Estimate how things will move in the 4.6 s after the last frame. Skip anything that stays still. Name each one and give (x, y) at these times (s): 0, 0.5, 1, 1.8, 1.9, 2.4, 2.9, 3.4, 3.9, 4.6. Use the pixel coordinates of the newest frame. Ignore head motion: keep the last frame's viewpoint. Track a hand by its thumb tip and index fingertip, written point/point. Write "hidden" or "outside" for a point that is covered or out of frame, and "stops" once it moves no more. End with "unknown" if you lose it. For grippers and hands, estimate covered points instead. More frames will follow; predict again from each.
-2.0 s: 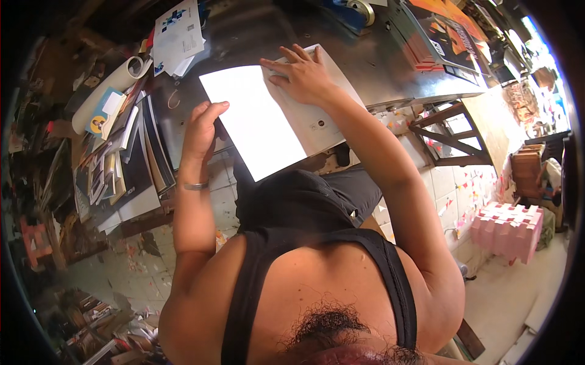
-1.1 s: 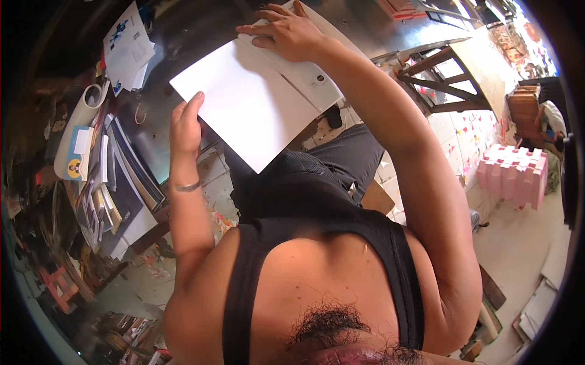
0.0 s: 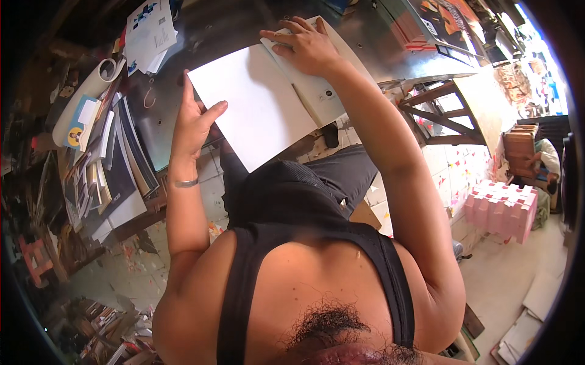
thick book block of white pages: (320, 82) (318, 80) (320, 71) (319, 74) (317, 70) (321, 63) (315, 63) (320, 63) stops
blue book cover with white inside: (251, 105) (253, 106) (261, 106) (259, 108) (258, 109) (250, 109) (244, 112) (253, 112) stops
left hand: (226, 97)/(194, 70) (216, 114)/(185, 76) (261, 46)/(260, 33) (288, 80)/(279, 64) (289, 80)/(287, 56) (279, 80)/(276, 66) (274, 79)/(266, 78) (265, 65)/(259, 63) (290, 84)/(272, 72) (287, 78)/(282, 74)
right hand: (275, 46)/(264, 30) (274, 46)/(262, 29) (279, 43)/(272, 26) (279, 41)/(276, 20) (281, 39)/(278, 17) (282, 110)/(286, 65) (277, 110)/(284, 63) (284, 104)/(296, 58) (287, 103)/(299, 56) unknown

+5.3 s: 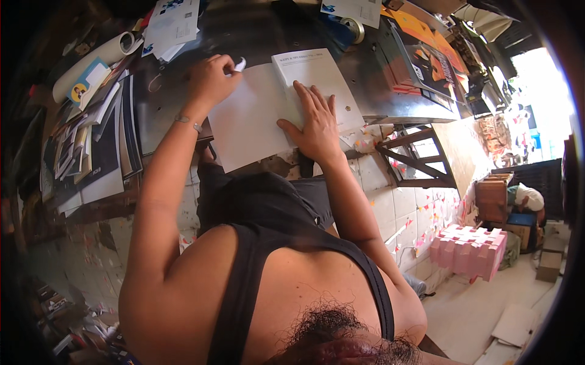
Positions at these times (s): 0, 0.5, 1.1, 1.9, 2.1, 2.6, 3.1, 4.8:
blue book cover with white inside: (249, 117) (257, 131) (259, 137) (258, 135) (258, 134) (257, 135) hidden (257, 134)
left hand: (236, 71)/(230, 68) (280, 89)/(288, 79) (290, 100)/(292, 90) (274, 77)/(271, 73) (269, 80)/(267, 73) (282, 92)/(283, 80) (284, 92)/(284, 85) (284, 87)/(284, 82)
right hand: (282, 120)/(300, 80) (305, 121)/(305, 79) (309, 124)/(309, 81) unknown

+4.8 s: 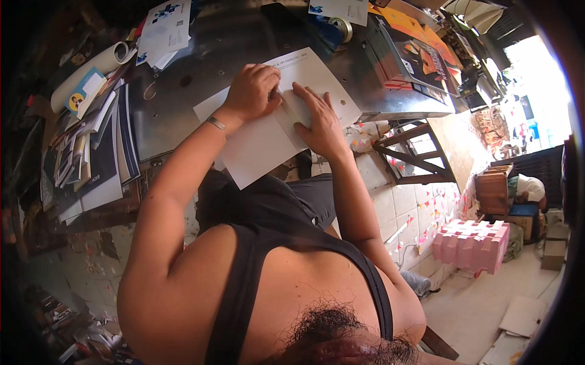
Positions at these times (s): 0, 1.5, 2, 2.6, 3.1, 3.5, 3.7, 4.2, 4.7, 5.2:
thick book block of white pages: (310, 90) (311, 90) (311, 89) (310, 89) (296, 75) (296, 69) stops
blue book cover with white inside: (252, 137) (253, 135) (253, 132) (252, 134) (260, 134) (272, 134) stops
left hand: (277, 90)/(276, 85) (274, 87)/(268, 89) (255, 79)/(247, 81) (264, 89)/(258, 57) (253, 88)/(247, 63) (254, 98)/(241, 69) (248, 105)/(237, 75) (222, 109)/(225, 95) (224, 107)/(224, 102) (228, 104)/(225, 84)
right hand: (301, 123)/(299, 82) (301, 123)/(300, 82) (300, 123)/(299, 82) (300, 122)/(297, 83) (301, 101)/(299, 69) (322, 100)/(342, 73) (332, 106)/(352, 79) (344, 121)/(361, 109) (321, 163)/(327, 157) (323, 166)/(330, 159)

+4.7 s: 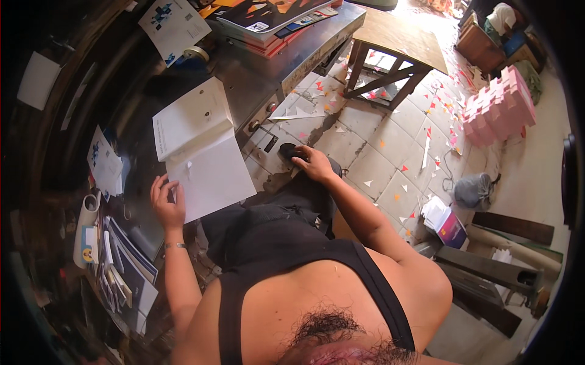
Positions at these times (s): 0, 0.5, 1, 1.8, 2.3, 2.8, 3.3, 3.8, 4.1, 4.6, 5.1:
thick book block of white pages: (192, 117) (192, 117) (192, 117) (199, 117) (202, 116) (217, 147) (206, 146) (197, 135) (203, 129) (220, 150) (196, 168)
blue book cover with white inside: (210, 178) (210, 178) (210, 178) (223, 156) (189, 124) (208, 152) (188, 156) (178, 148) (189, 138) (210, 156) (188, 173)
left hand: (178, 185)/(175, 181) (180, 180)/(166, 169) (185, 167)/(170, 158) (185, 171)/(173, 153) (190, 170)/(168, 151) (209, 201)/(185, 185) (171, 173)/(151, 164) (163, 161)/(143, 150) (176, 164)/(162, 154) (149, 158)/(150, 153) (190, 203)/(217, 201)
right hand: (292, 157)/(296, 146) (297, 158)/(300, 146) (297, 146)/(296, 139) (270, 120)/(254, 99) (239, 127)/(220, 100) (273, 143)/(259, 127) (236, 131)/(235, 106) (223, 117)/(220, 89) (236, 121)/(234, 98) (253, 140)/(255, 137) (234, 179)/(231, 160)

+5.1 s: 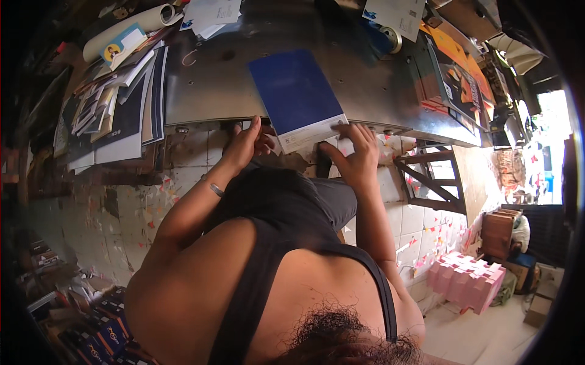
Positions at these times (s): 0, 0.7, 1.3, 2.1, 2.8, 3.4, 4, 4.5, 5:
thick book block of white pages: (297, 99) (294, 99) (295, 98) (294, 97) (295, 97) (280, 86) (281, 91) (281, 92) (279, 96)
blue book cover with white inside: (297, 98) (294, 97) (295, 96) (293, 86) (347, 70) (352, 100) (351, 97) (353, 106) (351, 112)
left hand: (256, 113)/(273, 135) (257, 108)/(283, 123) (259, 109)/(281, 121) (278, 121)/(284, 128) (278, 121)/(284, 129) (245, 90)/(245, 101) (312, 97)/(311, 66) stops
right hand: (323, 144)/(336, 129) (313, 143)/(315, 123) (314, 139)/(318, 121) (319, 121)/(323, 119) (372, 96)/(369, 101) (356, 139)/(351, 138) (328, 127)/(332, 120) (339, 132)/(337, 127) (336, 141)/(334, 138)

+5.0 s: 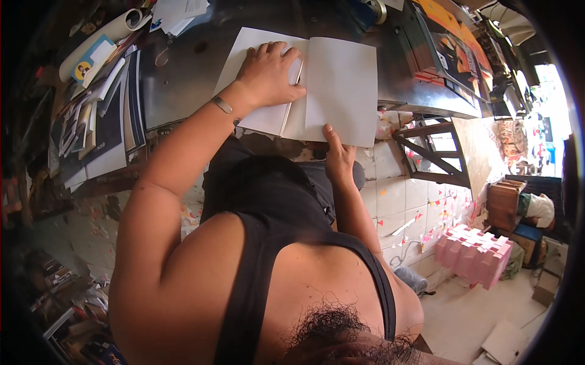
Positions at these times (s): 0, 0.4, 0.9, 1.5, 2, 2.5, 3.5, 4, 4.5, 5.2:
thick book block of white pages: (261, 82) (260, 81) (256, 79) (255, 76) (256, 77) (255, 78) (261, 69) (261, 62) (244, 41) (260, 52)
blue book cover with white inside: (340, 91) (341, 91) (334, 102) (328, 107) (326, 109) (325, 112) (323, 113) (318, 111) (309, 101) (396, 79)
left hand: (294, 81)/(295, 49) (295, 81)/(295, 52) (297, 80)/(293, 49) (298, 74)/(294, 41) (295, 74)/(296, 39) (295, 73)/(294, 37) (258, 136)/(287, 101) (247, 123)/(260, 96) (217, 57)/(215, 29) (262, 103)/(266, 80)
right hand: (326, 123)/(324, 120) (336, 125)/(335, 119) (321, 57)/(326, 9) (314, 60)/(316, 58) (320, 64)/(316, 53) (323, 68)/(320, 53) (330, 75)/(335, 53) (330, 76)/(335, 56) (349, 85)/(353, 65) (447, 89)/(456, 72)

